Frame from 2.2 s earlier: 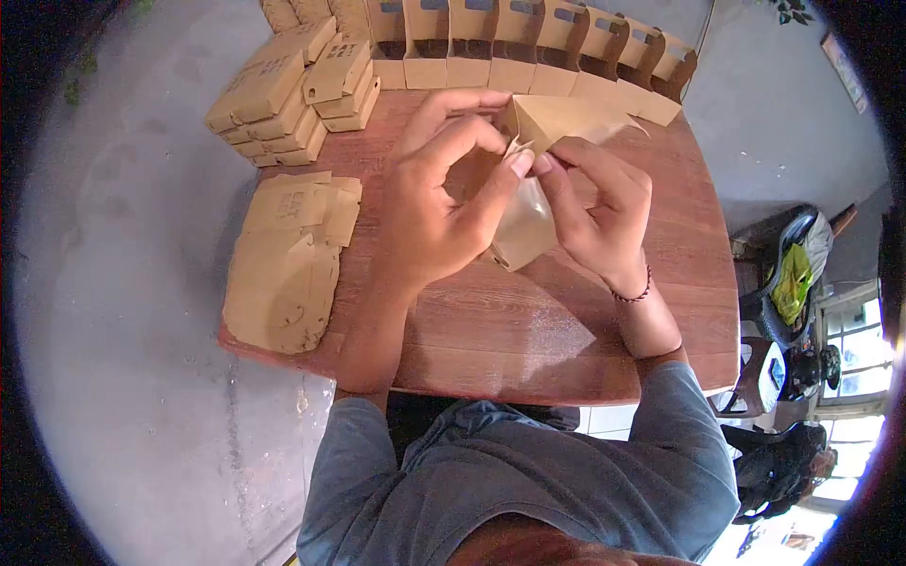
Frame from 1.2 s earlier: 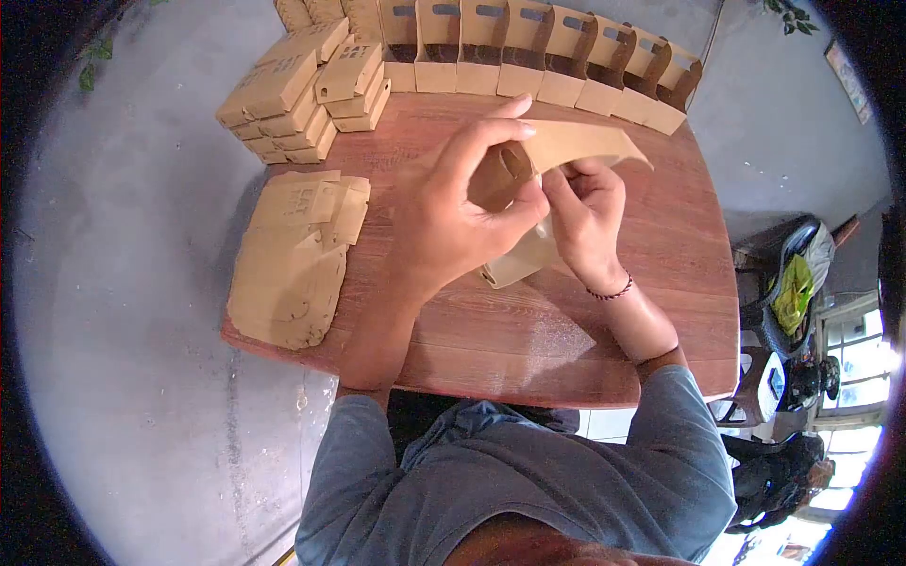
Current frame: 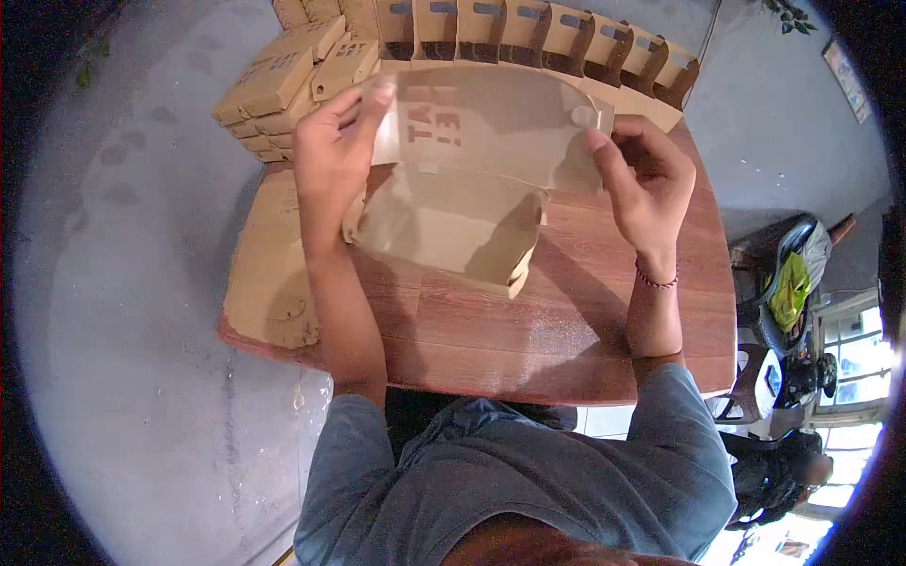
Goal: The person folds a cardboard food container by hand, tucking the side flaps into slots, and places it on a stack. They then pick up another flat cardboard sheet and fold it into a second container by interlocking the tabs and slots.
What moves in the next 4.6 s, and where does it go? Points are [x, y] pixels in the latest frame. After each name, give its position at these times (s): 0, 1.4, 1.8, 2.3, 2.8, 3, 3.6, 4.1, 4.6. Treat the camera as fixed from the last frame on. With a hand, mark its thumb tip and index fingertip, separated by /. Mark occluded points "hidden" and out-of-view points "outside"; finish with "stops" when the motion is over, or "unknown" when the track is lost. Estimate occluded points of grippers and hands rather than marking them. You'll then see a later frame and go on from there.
folded cardboard food box: [470, 177] [493, 196] [505, 185] [505, 194] [508, 202] [508, 199] [504, 217] [500, 223] [517, 131]
left hand: [385, 92]/[381, 84] [510, 157]/[522, 115] [512, 143]/[518, 114] [523, 160]/[526, 127] [519, 156]/[534, 127] [522, 161]/[536, 123] [522, 167]/[503, 128] [517, 165]/[490, 128] [402, 120]/[354, 76]
right hand: [591, 137]/[595, 137] [542, 161]/[551, 162] [542, 158]/[559, 161] [544, 158]/[560, 166] [546, 166]/[558, 171] [545, 162]/[555, 169] [518, 163]/[531, 126] [538, 156]/[535, 133] [635, 92]/[628, 75]

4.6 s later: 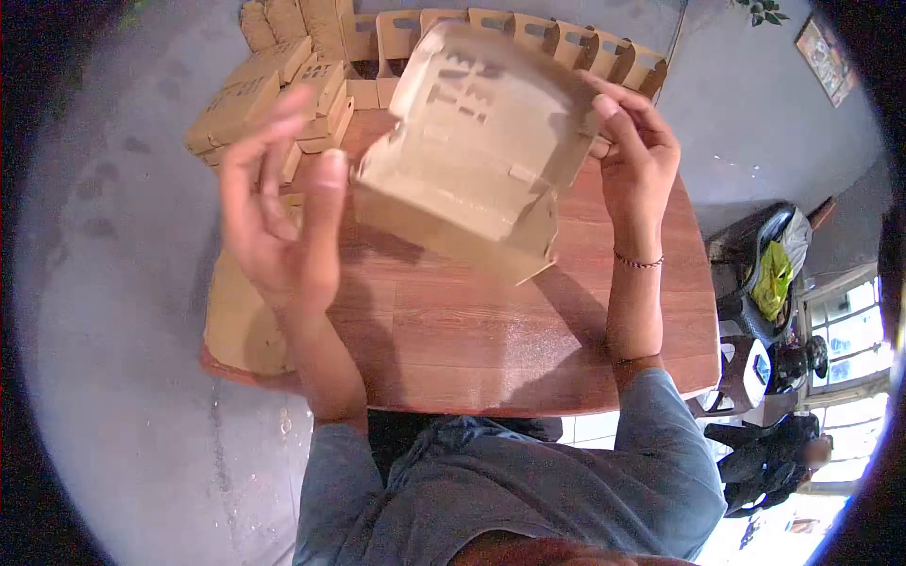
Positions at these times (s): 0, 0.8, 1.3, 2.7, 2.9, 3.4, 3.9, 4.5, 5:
folded cardboard food box: [474, 153] [501, 141] [493, 128] [435, 121] [439, 123] [429, 116] [491, 140] [513, 172] [451, 136]
left hand: [348, 158]/[300, 115] [298, 220]/[439, 92] [298, 220]/[398, 120] [402, 138]/[445, 120] [400, 128]/[445, 112] [363, 147]/[432, 106] [459, 157]/[511, 155] [502, 188]/[476, 132] [420, 128]/[410, 116]
right hand: [594, 103]/[587, 85] [653, 160]/[676, 140] [634, 197]/[665, 171] [484, 236]/[488, 233] [488, 229]/[498, 224] [467, 224]/[476, 217] [533, 148]/[576, 67] [509, 148]/[549, 77] [466, 180]/[467, 126]

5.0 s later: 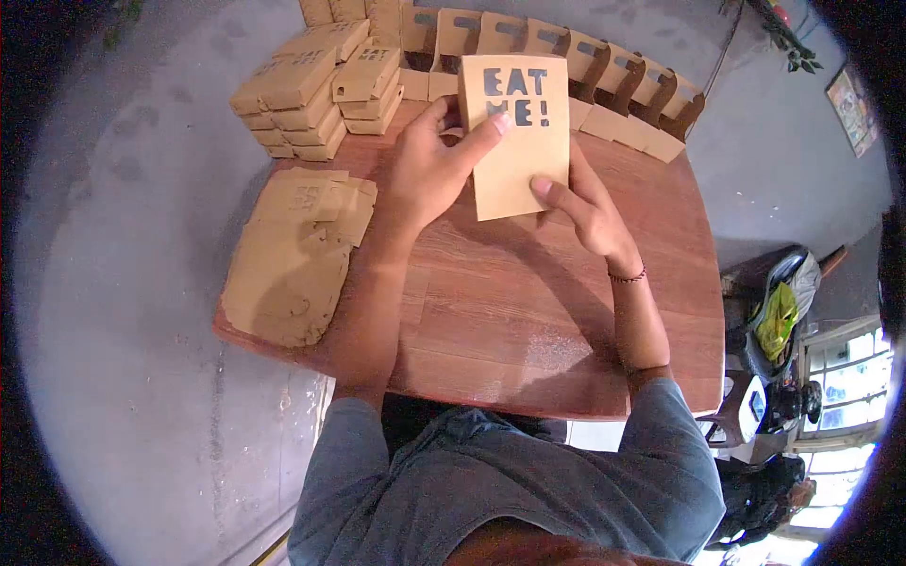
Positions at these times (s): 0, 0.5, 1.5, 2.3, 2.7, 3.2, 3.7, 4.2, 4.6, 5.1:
folded cardboard food box: [518, 136] [439, 108] [348, 74] [358, 70] stops
flat cardboard box sheet: [296, 255] [296, 255] [296, 255] [296, 255] [296, 255] [297, 249] [269, 208] [454, 271] [470, 287] [474, 285]
left hand: [498, 123]/[484, 111] [420, 115]/[393, 99] [396, 271]/[390, 262] [475, 297]/[474, 276] [315, 249]/[283, 203] [304, 316]/[288, 278] [228, 255]/[225, 252] [513, 335]/[508, 325] [540, 369]/[525, 325] [387, 332]/[358, 285]
right hand: [534, 177]/[534, 129] [466, 115]/[477, 110] [349, 54]/[386, 69] [438, 121]/[449, 121] [492, 203]/[494, 194] [490, 205]/[492, 191] [490, 209]/[493, 200] [541, 162]/[516, 164] [483, 221]/[478, 200] [469, 258]/[465, 210]

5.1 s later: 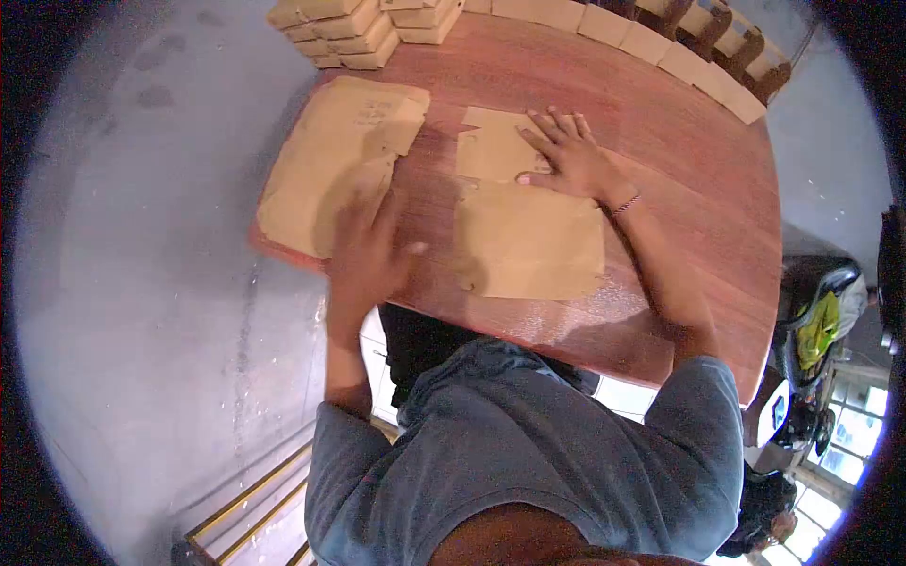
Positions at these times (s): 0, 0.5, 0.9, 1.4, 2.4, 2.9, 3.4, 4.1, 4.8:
left hand: [423, 250]/[395, 196] [362, 248]/[336, 196] [362, 239]/[341, 199] [362, 236]/[340, 195] [378, 206]/[348, 173] [377, 207]/[345, 184] [371, 214]/[347, 195] [349, 212]/[349, 182] [332, 200]/[340, 188]

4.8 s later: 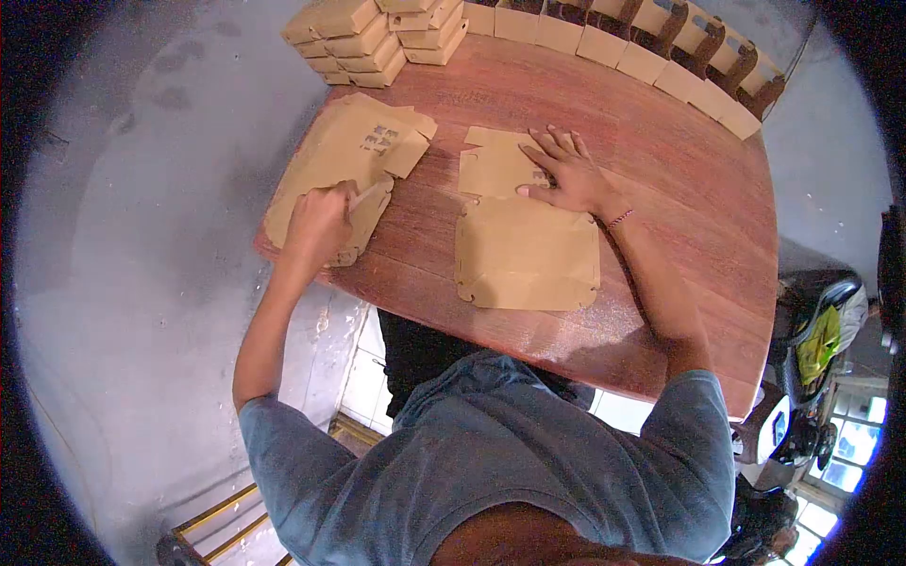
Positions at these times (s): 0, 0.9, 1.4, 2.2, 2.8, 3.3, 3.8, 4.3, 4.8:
flat cardboard box sheet: [345, 170] [344, 173] [344, 174] [346, 174] [343, 174] [332, 161] [378, 149] [532, 221] [529, 219]
flat cardboard box sheet: hidden hidden hidden hidden hidden [340, 233] [340, 233] [340, 233] [334, 180]
left hand: [339, 209]/[347, 197] [353, 231]/[349, 217] [350, 231]/[348, 216] [370, 214]/[358, 212] [362, 216]/[347, 214] [343, 181]/[324, 181] [321, 234]/[298, 223] [364, 240]/[349, 212] [361, 240]/[352, 220]

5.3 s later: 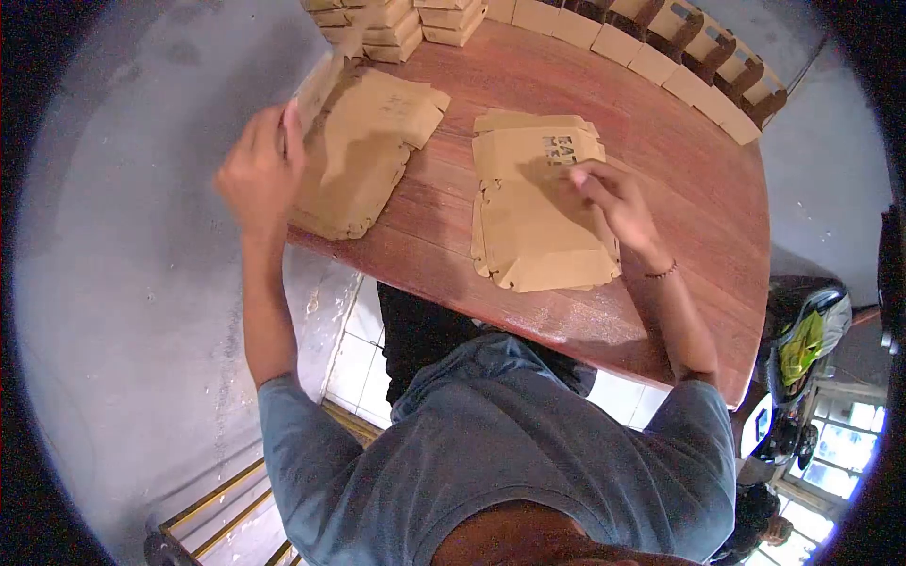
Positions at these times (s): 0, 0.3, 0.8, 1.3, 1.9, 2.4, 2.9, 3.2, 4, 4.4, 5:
flat cardboard box sheet: [320, 85] [499, 165] [557, 197] stops
flat cardboard box sheet: [362, 153] [362, 153] [362, 153] [362, 153] [361, 144] [366, 142] [367, 136] [344, 80] [598, 191] [613, 180] [579, 118]
left hand: [290, 105]/[281, 105] [535, 238]/[539, 215] [402, 206]/[386, 157] [375, 226]/[349, 178] [397, 180]/[383, 148] [401, 184]/[393, 169] [378, 157]/[370, 155] [298, 106]/[291, 105] [597, 285]/[590, 229] [538, 263]/[568, 207] [545, 136]/[549, 99]
right hand: [573, 182]/[565, 172] [569, 152]/[535, 131] [606, 194]/[609, 171] [602, 195]/[605, 170] [602, 197]/[606, 174] [604, 195]/[605, 170] [602, 189]/[606, 173] [609, 179]/[606, 176] [664, 163]/[638, 163] [679, 159]/[648, 147] [692, 160]/[670, 126]

